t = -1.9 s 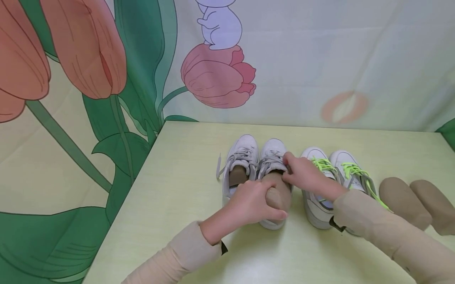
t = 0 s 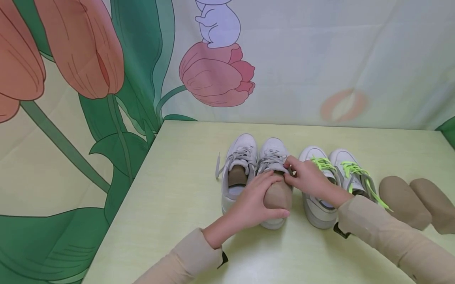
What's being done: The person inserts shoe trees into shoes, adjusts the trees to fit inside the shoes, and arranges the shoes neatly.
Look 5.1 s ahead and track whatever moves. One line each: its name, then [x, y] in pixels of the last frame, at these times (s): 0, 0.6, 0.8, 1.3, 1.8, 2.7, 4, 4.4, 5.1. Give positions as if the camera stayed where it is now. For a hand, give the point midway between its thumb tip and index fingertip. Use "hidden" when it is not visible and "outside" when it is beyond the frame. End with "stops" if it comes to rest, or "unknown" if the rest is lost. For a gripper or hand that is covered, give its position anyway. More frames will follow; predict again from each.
brown foam shoe tree: [279, 193] [279, 193] [279, 193] [279, 189] [280, 187] [279, 186] [281, 183] stops
left hand: [274, 190] [275, 190] [276, 190] [275, 186] [275, 182] [271, 177] stops

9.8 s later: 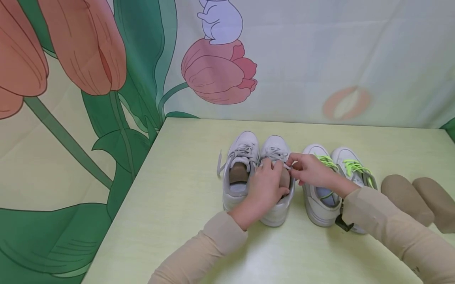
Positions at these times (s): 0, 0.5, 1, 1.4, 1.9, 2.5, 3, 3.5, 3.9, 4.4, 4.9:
left hand: [274, 175] [272, 175] [272, 174] [270, 176] [267, 174] [264, 174] [263, 173] [271, 174] stops

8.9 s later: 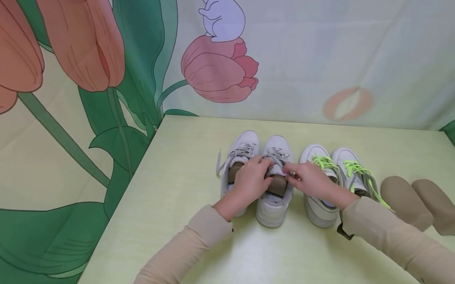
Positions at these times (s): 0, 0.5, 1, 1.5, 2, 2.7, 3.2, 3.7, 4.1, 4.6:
right hand: [274, 172] [275, 173] [284, 174] [280, 169] [272, 163] [265, 161] [263, 162] [261, 162] [262, 161] [270, 161]

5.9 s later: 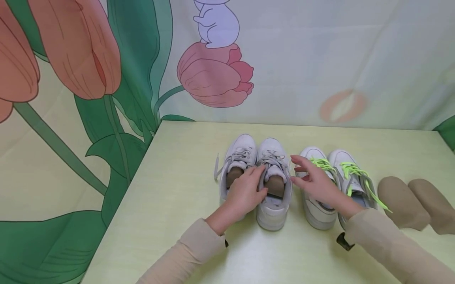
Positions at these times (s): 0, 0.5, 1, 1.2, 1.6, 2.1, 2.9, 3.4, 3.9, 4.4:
left hand: [257, 173] [260, 170] [267, 169] [271, 170] [275, 171] [281, 173] [292, 173] [299, 172] [302, 174] [307, 175]
right hand: [278, 163] [300, 158] [319, 154] [325, 154] [337, 155] [354, 159] [368, 167] [375, 172] [378, 178] [377, 183]

